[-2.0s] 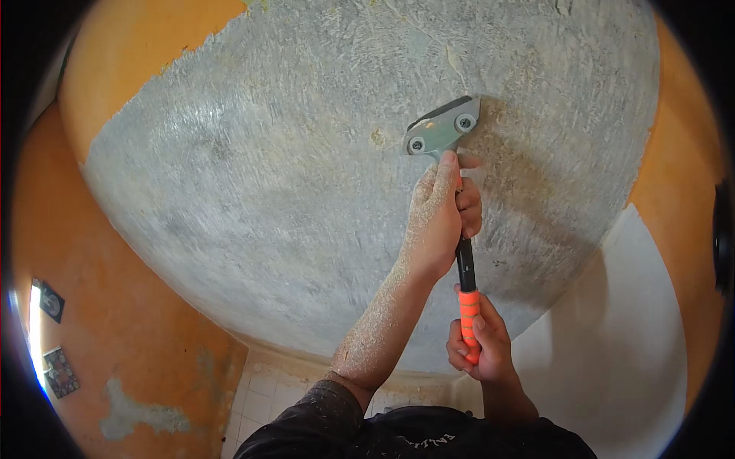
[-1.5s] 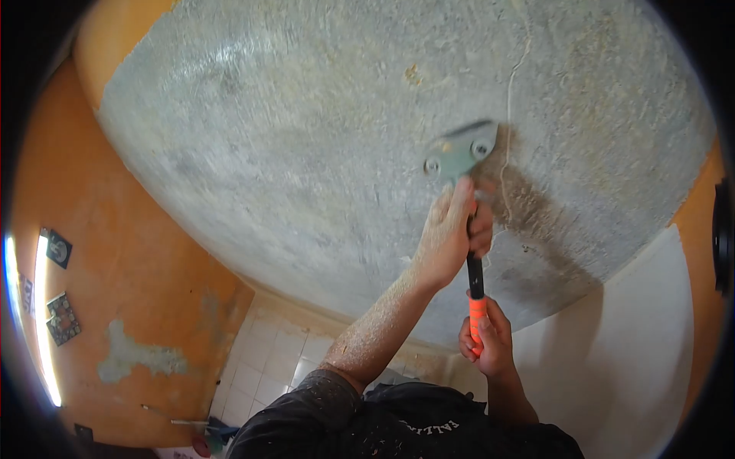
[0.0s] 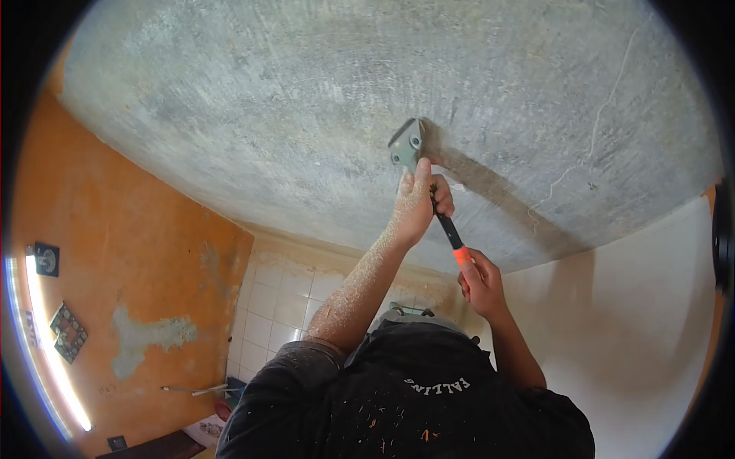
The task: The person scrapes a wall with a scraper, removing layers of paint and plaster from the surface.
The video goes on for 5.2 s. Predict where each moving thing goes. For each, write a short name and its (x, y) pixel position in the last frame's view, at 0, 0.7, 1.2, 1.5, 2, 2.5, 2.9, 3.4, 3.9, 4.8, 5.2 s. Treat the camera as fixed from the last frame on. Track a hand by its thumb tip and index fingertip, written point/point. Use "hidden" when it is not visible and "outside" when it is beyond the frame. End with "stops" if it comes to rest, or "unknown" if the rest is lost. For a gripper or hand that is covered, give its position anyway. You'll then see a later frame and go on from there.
scraper with black and orange handle: (440, 211) (472, 254) (489, 251) (523, 248) (562, 239) (581, 244) (587, 248) (594, 238) (600, 227) (592, 232) (600, 220)
left hand: (426, 160)/(440, 166) (484, 224)/(482, 226) (501, 215)/(497, 219) (549, 207)/(545, 209) (591, 186)/(586, 190) (612, 193)/(606, 201) (618, 195)/(613, 208) (622, 184)/(620, 194) (627, 168)/(627, 181) (629, 176)/(627, 187) (638, 158)/(635, 168)
right hand: (466, 261)/(458, 251) (473, 281)/(458, 287) (489, 278)/(473, 287) (517, 277)/(494, 276) (552, 280)/(527, 272) (568, 283)/(547, 275) (572, 283)/(554, 277) (581, 281)/(561, 275) (584, 277)/(562, 271) (576, 281)/(552, 270) (579, 274)/(553, 262)

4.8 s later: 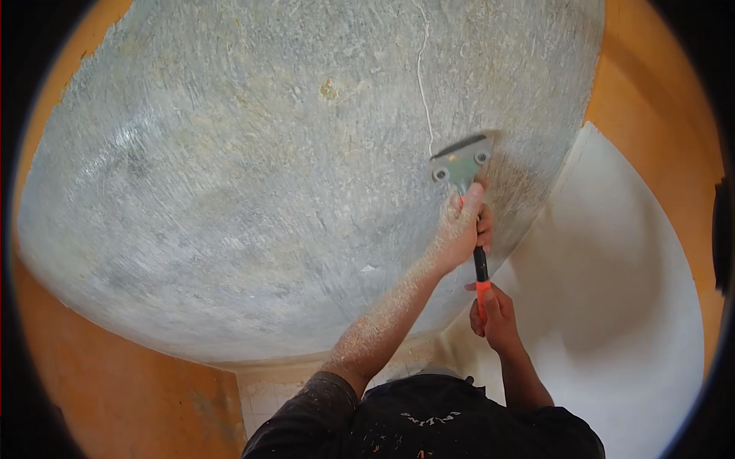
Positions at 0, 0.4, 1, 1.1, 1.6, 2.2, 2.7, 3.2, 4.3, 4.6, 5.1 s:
scraper with black and orange handle: (478, 244) (475, 234) (479, 222) (478, 218) (477, 209) (481, 202) (478, 223) (483, 232) (483, 237) (480, 240) (481, 233)
left hand: (478, 185)/(488, 190) (474, 167)/(484, 172) (479, 154)/(490, 161) (475, 149)/(488, 155) (477, 136)/(486, 140) (479, 129)/(487, 124) (471, 158)/(483, 158) (469, 169)/(491, 175) (473, 175)/(489, 182) (470, 179)/(487, 185) (475, 167)/(489, 176)
right hand: (490, 288)/(468, 290) (485, 283)/(462, 286) (487, 272)/(465, 275) (486, 273)/(464, 273) (484, 263)/(459, 260) (502, 270)/(470, 249) (492, 281)/(471, 260) (498, 284)/(484, 264) (495, 284)/(477, 269) (492, 286)/(474, 270) (493, 280)/(468, 267)

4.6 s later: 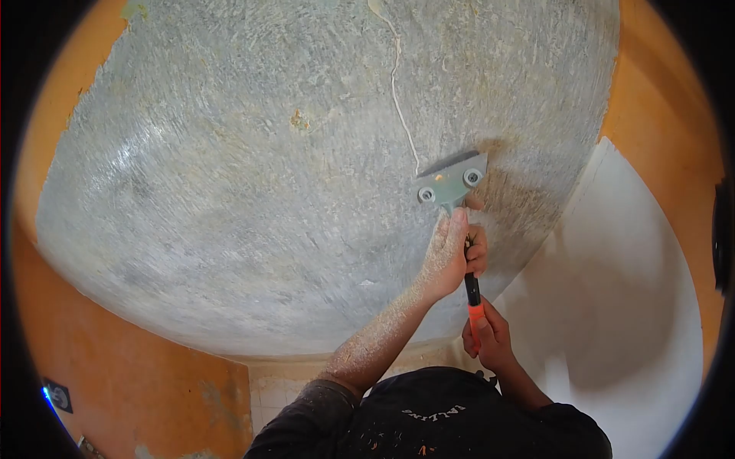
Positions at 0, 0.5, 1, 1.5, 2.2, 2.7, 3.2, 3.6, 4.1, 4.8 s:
scraper with black and orange handle: (470, 270) (470, 263) (475, 257) (479, 252) (479, 245) (480, 229) (461, 260) (438, 295) (434, 281) (424, 277)
left hand: (456, 209)/(480, 212) (462, 196)/(482, 202) (463, 193)/(485, 197) (468, 188)/(489, 191) (466, 180)/(486, 177) (461, 158)/(482, 158) (445, 198)/(465, 200) (423, 248)/(442, 247) (416, 222)/(440, 223) (404, 213)/(432, 215)
right hand: (482, 316)/(468, 296) (481, 311)/(461, 293) (487, 311)/(474, 288) (492, 302)/(476, 281) (495, 297)/(477, 277) (501, 284)/(481, 261) (476, 309)/(461, 289) (455, 337)/(446, 320) (451, 330)/(439, 310) (438, 327)/(428, 306)

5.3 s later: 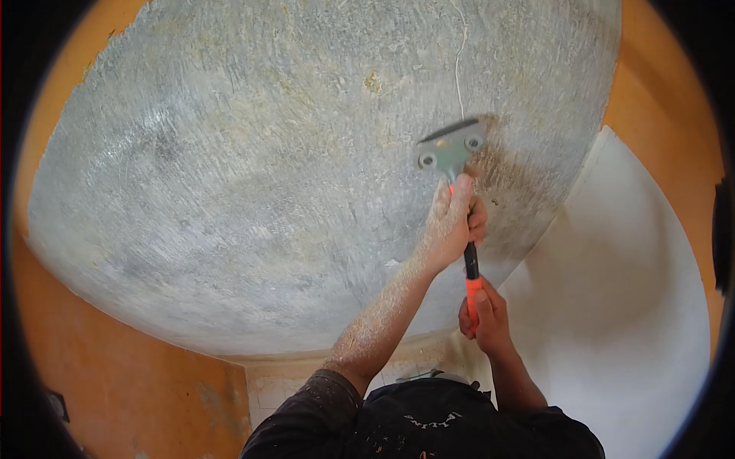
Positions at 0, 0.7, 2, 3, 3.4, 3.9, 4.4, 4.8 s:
scraper with black and orange handle: (470, 239) (454, 258) (432, 255) (467, 295) (524, 231) (602, 191) (633, 158) (636, 158)
left hand: (463, 174)/(478, 180) (442, 200)/(458, 202) (419, 194)/(435, 194) (469, 254)/(473, 258) (535, 174)/(538, 174) (600, 129)/(609, 145) (610, 85)/(630, 108) (611, 82)/(632, 105)
right hand: (481, 290)/(463, 275) (466, 305)/(450, 292) (447, 305)/(433, 290) (477, 333)/(467, 328) (531, 303)/(519, 276) (596, 266)/(611, 247) (633, 222)/(644, 206) (635, 220)/(646, 202)

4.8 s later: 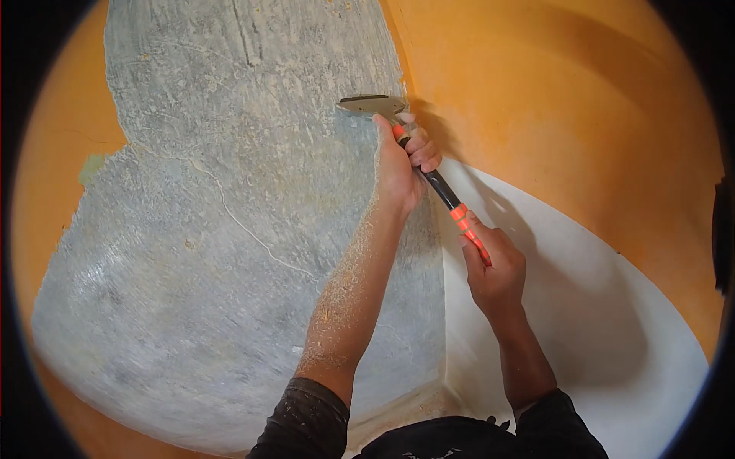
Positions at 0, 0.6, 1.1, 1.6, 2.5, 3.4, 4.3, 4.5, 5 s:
scraper with black and orange handle: (433, 177) (432, 153) (372, 60) outside outside outside outside outside outside
left hand: (374, 118)/(410, 121) (367, 91)/(408, 96) (310, 12)/(344, 15) outside outside unknown
right hand: (466, 242)/(471, 215) (470, 220)/(476, 190) (420, 124)/(421, 90) outside unknown

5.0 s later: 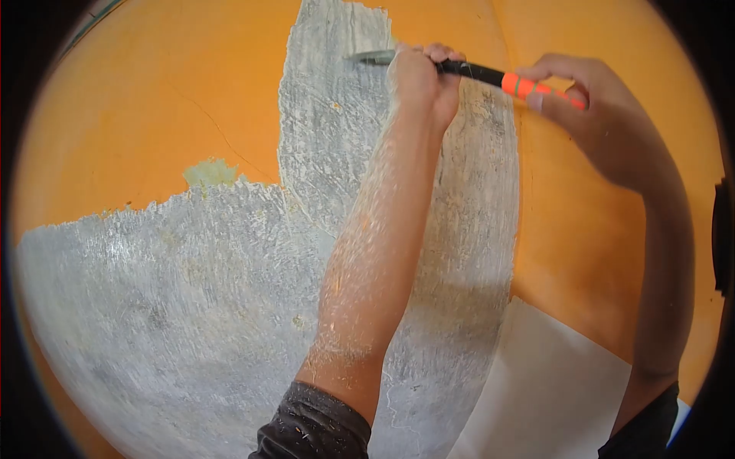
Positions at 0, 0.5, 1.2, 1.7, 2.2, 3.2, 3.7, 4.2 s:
scraper with black and orange handle: (469, 70) (468, 82) (465, 32) (485, 73) (491, 89) (485, 78) (484, 74) (485, 60)
left hand: (411, 36)/(420, 34) (422, 54)/(421, 55) (429, 14)/(425, 11) (438, 39)/(444, 41) (449, 57)/(439, 52) (429, 32)/(445, 35) (439, 34)/(450, 39) (446, 33)/(446, 33)
right hand: (529, 88)/(531, 73) (535, 108)/(538, 86) (528, 54)/(535, 49) (544, 98)/(546, 84) (553, 111)/(553, 91) (541, 118)/(544, 104) (539, 119)/(544, 107) (550, 103)/(560, 92)

